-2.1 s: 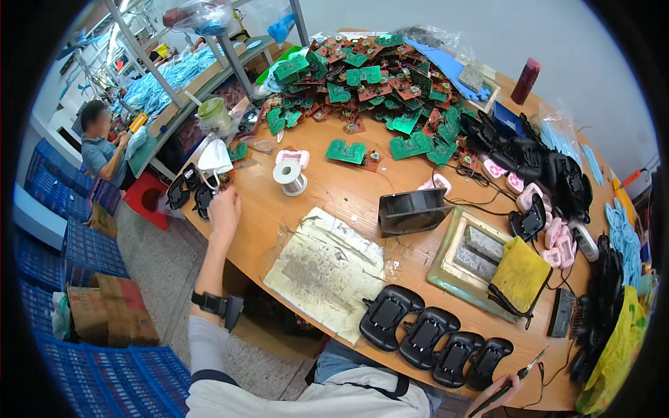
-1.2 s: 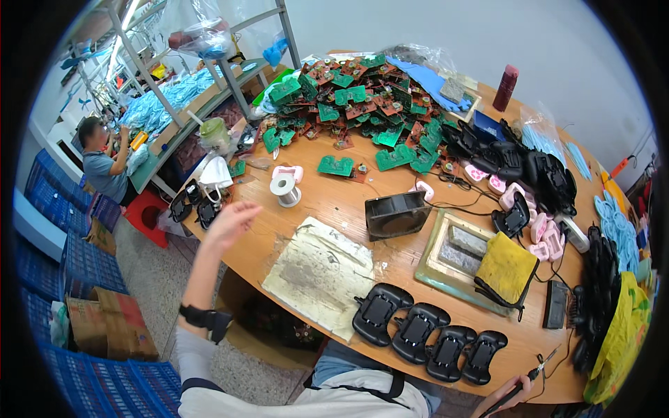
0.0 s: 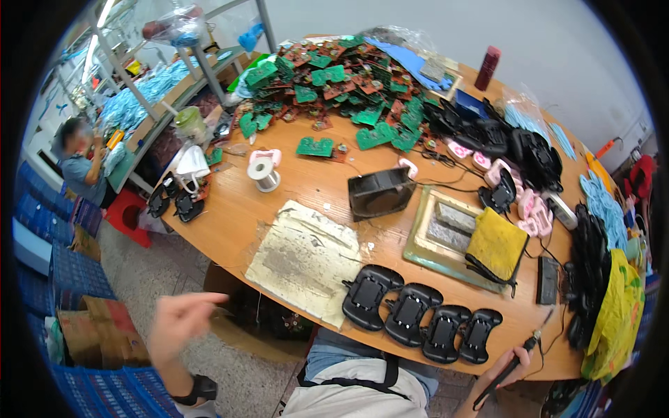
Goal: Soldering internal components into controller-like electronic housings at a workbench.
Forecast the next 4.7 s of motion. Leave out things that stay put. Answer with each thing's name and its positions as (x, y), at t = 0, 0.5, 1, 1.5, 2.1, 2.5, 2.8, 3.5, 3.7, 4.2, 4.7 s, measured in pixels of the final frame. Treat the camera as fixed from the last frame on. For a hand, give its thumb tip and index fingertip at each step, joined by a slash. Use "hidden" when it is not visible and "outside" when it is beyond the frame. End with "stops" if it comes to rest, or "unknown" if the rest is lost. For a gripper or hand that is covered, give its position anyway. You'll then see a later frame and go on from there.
black soldering iron: (527, 347) (447, 324) (430, 315) (422, 315) (395, 315) (393, 313) (393, 314) (402, 344) (399, 347) stops
strand of solder wire: hidden (403, 341) (380, 338) (345, 286) (346, 289) (346, 290) (347, 290) (345, 314) stops
left hand: (207, 306)/(219, 301) (393, 347)/(399, 343) (372, 340)/(369, 342) (337, 290)/(335, 290) (338, 295)/(336, 293) (340, 294)/(338, 292) (340, 293)/(338, 293) (336, 317)/(335, 314) stops
right hand: (510, 354)/(515, 351) (417, 339)/(433, 337) (403, 333)/(419, 330) (425, 326)/(441, 315) (398, 324)/(409, 317) (395, 321)/(406, 315) (396, 324)/(406, 316) (404, 355)/(414, 345) (400, 359)/(409, 349) (395, 357)/(404, 347) (394, 355)/(403, 348)

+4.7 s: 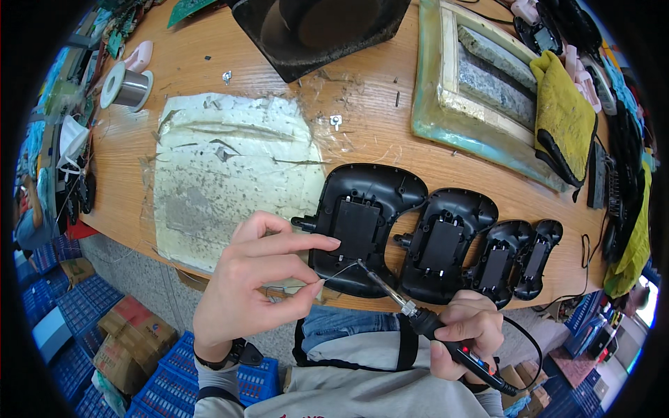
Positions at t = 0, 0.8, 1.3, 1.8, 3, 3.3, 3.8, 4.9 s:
black soldering iron: (425, 323) (506, 297) (497, 282) (497, 278) (482, 328) (481, 328) (484, 327) (525, 302)
strand of solder wire: (328, 278) (418, 237) (418, 233) (420, 229) (415, 285) (416, 285) (411, 287) hidden
left hand: (310, 287)/(306, 286) (393, 250)/(396, 244) (395, 245)/(397, 239) (397, 242)/(397, 234) (395, 292)/(397, 290) (397, 291)/(397, 291) (390, 295)/(392, 293) unknown
right hand: (427, 341)/(444, 331) (510, 318)/(525, 302) (504, 298)/(518, 287) (507, 294)/(518, 285) (484, 344)/(497, 335) (484, 343)/(498, 335) (488, 342)/(503, 332) (537, 313)/(540, 306)

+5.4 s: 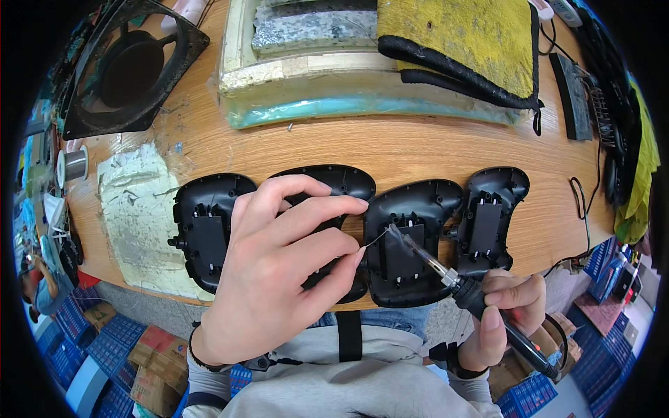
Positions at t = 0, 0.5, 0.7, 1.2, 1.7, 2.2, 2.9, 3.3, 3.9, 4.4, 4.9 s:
black soldering iron: (467, 294) (467, 293) (479, 317) (477, 329) (472, 326) (471, 327) (536, 300) (539, 272) (536, 264) (535, 263) (535, 285)
strand of solder wire: (368, 245) (371, 240) (361, 267) (398, 288) (398, 288) (399, 287) (446, 255) (477, 207) (476, 204) (478, 203) (471, 206)
left hand: (340, 259)/(342, 255) (341, 254)/(341, 250) (333, 281)/(334, 278) (374, 301)/(379, 299) (372, 301)/(375, 297) (372, 300)/(376, 297) (404, 264)/(416, 254) (454, 212)/(458, 206) (454, 207)/(457, 200) (456, 207)/(459, 200) (445, 214)/(452, 207)
right hand: (486, 311)/(498, 297) (482, 314)/(496, 298) (490, 336)/(505, 318) (487, 345)/(498, 330) (484, 341)/(493, 327) (484, 342)/(492, 328) (555, 314)/(554, 303) (561, 287)/(560, 277) (559, 278)/(553, 269) (557, 277)/(553, 268) (545, 303)/(555, 288)

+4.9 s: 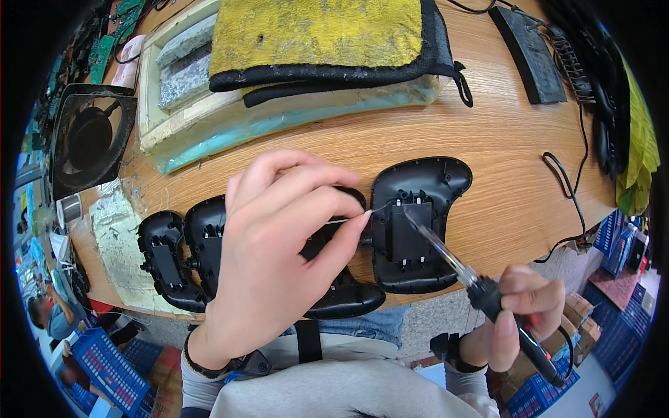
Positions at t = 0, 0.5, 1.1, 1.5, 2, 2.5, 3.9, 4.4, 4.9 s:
black soldering iron: (484, 295) (487, 325) (479, 319) (477, 318) (502, 325) (521, 254) (532, 235) (509, 224) (511, 231)
strand of solder wire: (375, 210) (418, 266) (414, 265) (416, 264) (411, 271) (100, 289) hidden hidden hidden
left hand: (345, 224)/(347, 216) (392, 275)/(396, 270) (390, 275)/(391, 272) (390, 275)/(394, 272) (378, 282)/(381, 276) (94, 301)/(95, 302) (73, 279)/(70, 276) (81, 119)/(81, 98) (64, 144)/(67, 134)
right hand: (497, 318)/(515, 296) (495, 345)/(513, 324) (488, 337)/(501, 322) (487, 339)/(501, 322) (521, 336)/(528, 322) (532, 269)/(531, 260) (534, 246)/(538, 228) (502, 218)/(521, 211) (510, 227)/(523, 216)

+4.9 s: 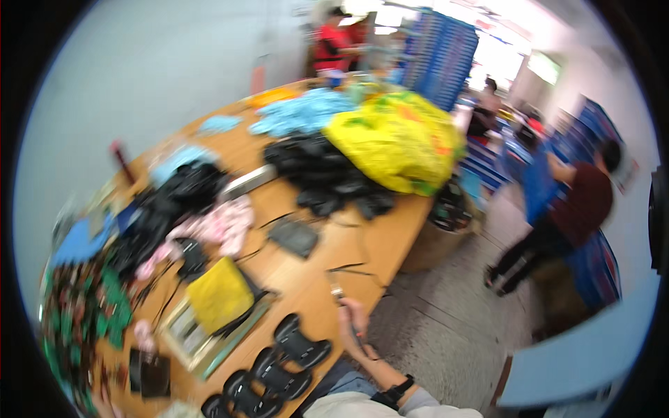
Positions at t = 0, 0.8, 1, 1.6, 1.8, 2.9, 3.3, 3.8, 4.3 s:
black soldering iron: (346, 310) (357, 294) (357, 294) (325, 309) (299, 321) (238, 410) (235, 411) (236, 411) (248, 406)
left hand: (101, 382)/(99, 376) outside outside outside outside outside stops
right hand: (344, 310)/(344, 301) (361, 297)/(363, 286) (361, 297)/(363, 285) (332, 314)/(332, 301) (307, 327)/(306, 314) (240, 417)/(242, 403) (240, 415)/(236, 405) (242, 416)/(235, 406) (256, 415)/(245, 401)

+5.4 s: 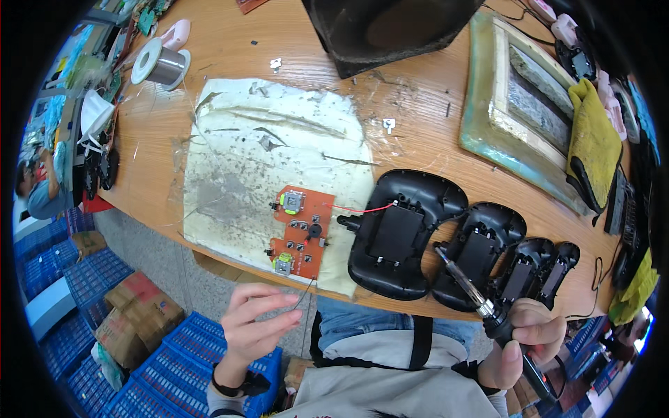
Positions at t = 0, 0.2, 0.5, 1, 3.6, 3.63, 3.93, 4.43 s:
black soldering iron: (499, 325) (500, 330) (501, 328) (500, 330) (445, 333) (445, 333) (471, 347) (493, 346)
orange and green circuit board with wires: (301, 232) (301, 232) (301, 232) (301, 232) (301, 195) stops
left hand: (297, 322)/(297, 313) (296, 311)/(298, 305) (271, 315)/(271, 300) (294, 320)/(299, 310) (364, 272)/(371, 268) stops
right hand: (508, 348)/(526, 334) (511, 351)/(530, 337) (509, 352)/(528, 334) (507, 357)/(524, 339) (447, 350)/(459, 347) (446, 350)/(459, 347) (464, 369)/(487, 358) (488, 370)/(509, 357)

